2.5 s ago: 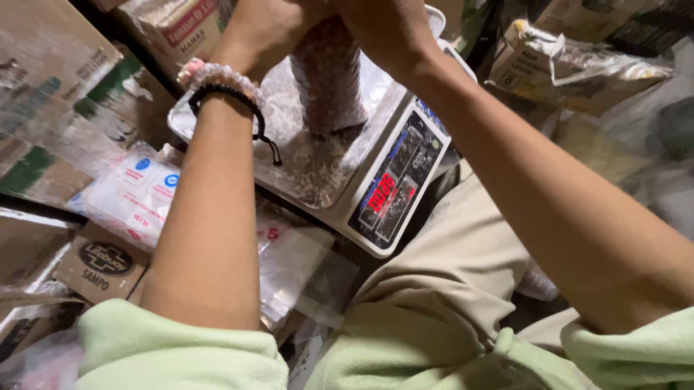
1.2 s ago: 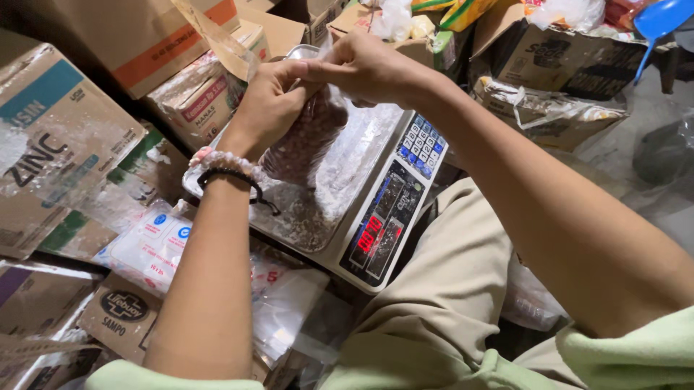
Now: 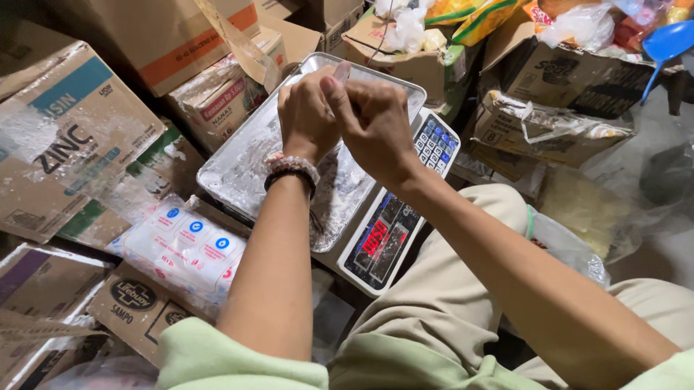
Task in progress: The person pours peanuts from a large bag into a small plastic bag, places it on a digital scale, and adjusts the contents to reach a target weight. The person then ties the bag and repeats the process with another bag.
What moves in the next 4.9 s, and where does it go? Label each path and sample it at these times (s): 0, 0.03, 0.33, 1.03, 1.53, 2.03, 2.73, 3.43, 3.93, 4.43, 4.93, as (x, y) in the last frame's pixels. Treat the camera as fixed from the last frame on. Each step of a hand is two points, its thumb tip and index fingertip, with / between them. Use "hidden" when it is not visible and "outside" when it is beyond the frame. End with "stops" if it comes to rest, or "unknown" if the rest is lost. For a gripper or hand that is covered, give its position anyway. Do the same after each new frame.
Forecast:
small clear plastic bag of peanuts: (323, 119) (324, 119) (324, 127) (336, 127) hidden hidden (355, 121) (336, 125) (342, 125) (360, 157) (327, 118)
left hand: (345, 66)/(340, 90) (343, 65)/(337, 92) (331, 58)/(327, 85) (359, 85)/(351, 92) (358, 82)/(348, 96) (360, 74)/(348, 93) (370, 85)/(361, 90) (356, 88)/(350, 95) (352, 102)/(352, 93) (357, 119)/(371, 117) (378, 129)/(373, 130)
right hand: (326, 81)/(346, 124) (326, 83)/(345, 125) (329, 92)/(345, 124) (328, 100)/(355, 129) (338, 104)/(353, 143) (345, 106)/(360, 141) (332, 110)/(356, 99) (341, 122)/(361, 162) (342, 126)/(359, 161) (365, 109)/(394, 124) (375, 151)/(376, 161)

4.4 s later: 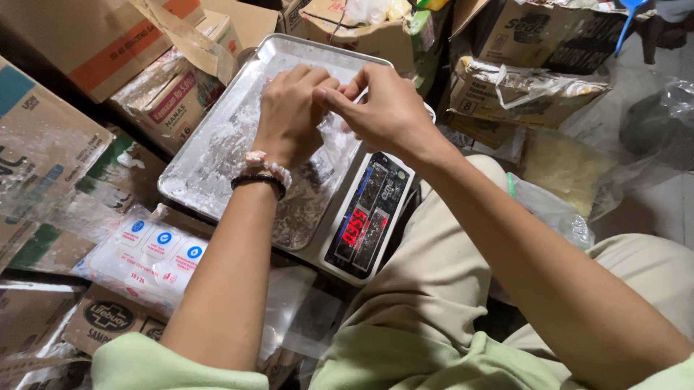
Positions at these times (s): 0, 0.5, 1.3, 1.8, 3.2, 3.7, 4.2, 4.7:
small clear plastic bag of peanuts: (323, 146) (281, 107) (267, 117) (262, 100) (273, 111) (264, 112) (265, 96) (260, 95)
left hand: (315, 104)/(330, 99) (339, 112)/(334, 114) (331, 121)/(325, 123) (325, 110)/(315, 117) (329, 140)/(333, 121) (334, 116)/(323, 127) (325, 110)/(313, 121) (319, 107)/(309, 116)
right hand: (318, 94)/(354, 106) (338, 137)/(341, 148) (309, 118)/(338, 153) (301, 135)/(328, 179) (323, 168)/(340, 130) (320, 139)/(343, 142) (308, 142)/(319, 177) (309, 153)/(317, 186)

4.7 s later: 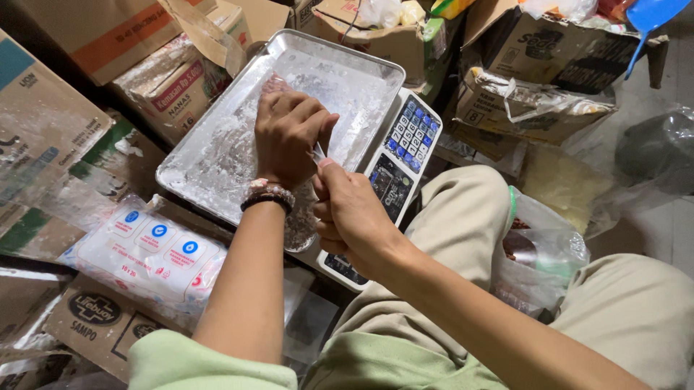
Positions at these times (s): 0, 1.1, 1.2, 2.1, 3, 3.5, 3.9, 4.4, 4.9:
small clear plastic bag of peanuts: (278, 97) (293, 130) (293, 130) (275, 100) (276, 108) (276, 132) (277, 154) (264, 146) (269, 138)
left hand: (336, 113)/(325, 122) (320, 93)/(312, 111) (321, 93)/(313, 111) (319, 102)/(310, 116) (342, 123)/(336, 118) (317, 106)/(312, 93) (294, 102)/(289, 113) (274, 91)/(285, 98) (265, 65)/(276, 90)
right hand: (324, 161)/(330, 196) (311, 134)/(303, 115) (311, 139)/(303, 130) (291, 159)/(305, 179) (329, 147)/(304, 94) (290, 141)/(286, 94) (285, 113)/(299, 115) (287, 76)/(290, 76) (283, 53)/(294, 49)

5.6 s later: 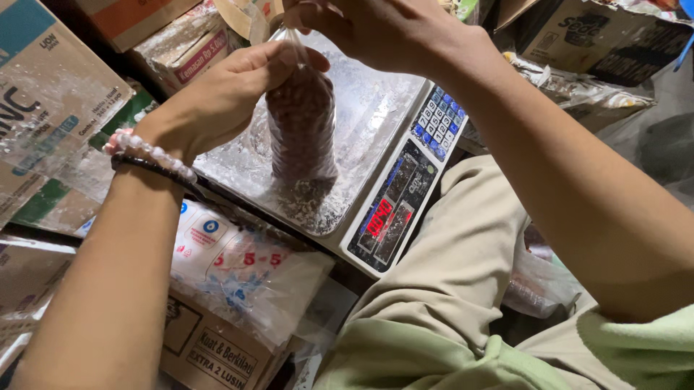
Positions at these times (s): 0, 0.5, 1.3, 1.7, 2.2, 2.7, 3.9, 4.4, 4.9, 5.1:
small clear plastic bag of peanuts: (301, 121) (305, 122) (310, 140) (310, 143) (303, 138) (308, 127) (323, 124) (312, 105) stops
left hand: (292, 65)/(314, 75) (285, 56)/(307, 67) (293, 81)/(310, 88) (303, 79)/(326, 89) (300, 50)/(315, 72) (331, 53)/(331, 71) (292, 70)/(298, 57) (300, 41)/(290, 42) (309, 9)/(298, 36) (301, 27)/(292, 46)

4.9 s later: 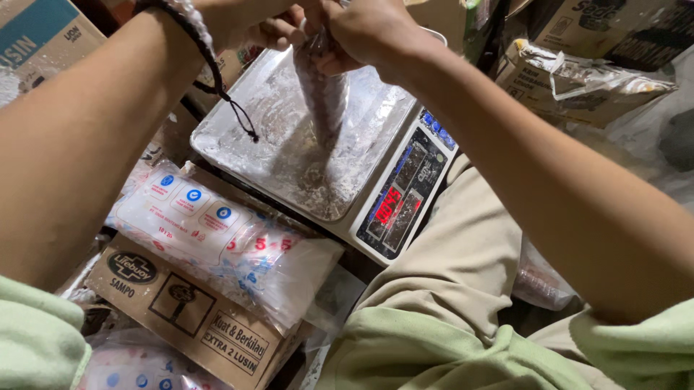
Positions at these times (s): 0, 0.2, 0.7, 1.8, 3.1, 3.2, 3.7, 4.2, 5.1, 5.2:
small clear plastic bag of peanuts: (323, 89) (320, 89) (318, 63) (334, 92) (332, 88) (334, 89) (333, 85) (334, 79) (360, 81) (360, 81)
left hand: outside/(305, 21) (307, 12)/(299, 32) (317, 36)/(312, 46) (307, 56)/(313, 45) (306, 35)/(315, 38) (306, 31)/(316, 38) (310, 16)/(310, 22) (321, 18)/(317, 22) (348, 27)/(346, 17) (349, 29)/(346, 17)
right hand: (324, 2)/(321, 19) (319, 24)/(321, 42) (313, 55)/(302, 65) unknown

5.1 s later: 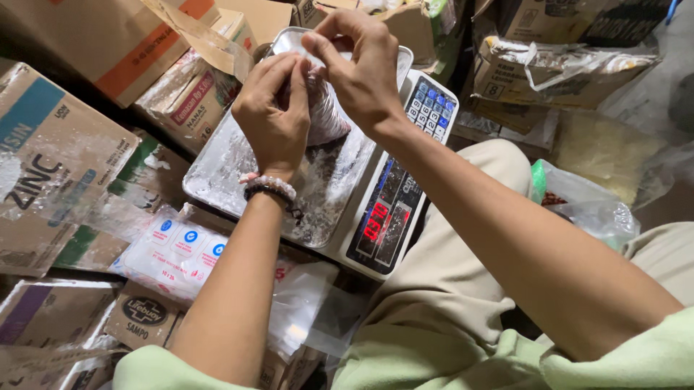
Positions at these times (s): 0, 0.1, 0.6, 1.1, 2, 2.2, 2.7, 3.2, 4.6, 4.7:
small clear plastic bag of peanuts: (322, 108) (322, 109) (325, 113) (314, 135) (319, 143) (321, 149) (357, 146) (458, 161) outside outside
left hand: (300, 62)/(297, 53) (301, 64)/(297, 53) (306, 75)/(306, 67) (302, 130)/(301, 118) (296, 138)/(302, 132) (300, 139)/(307, 134) (336, 141)/(344, 137) (447, 158)/(449, 155) outside outside
right hand: (309, 34)/(313, 42) (313, 27)/(315, 34) (334, 22)/(333, 29) (339, 90)/(342, 108) (325, 137)/(342, 124) (327, 139)/(341, 123) (365, 141)/(378, 118) (468, 160)/(484, 133) outside outside

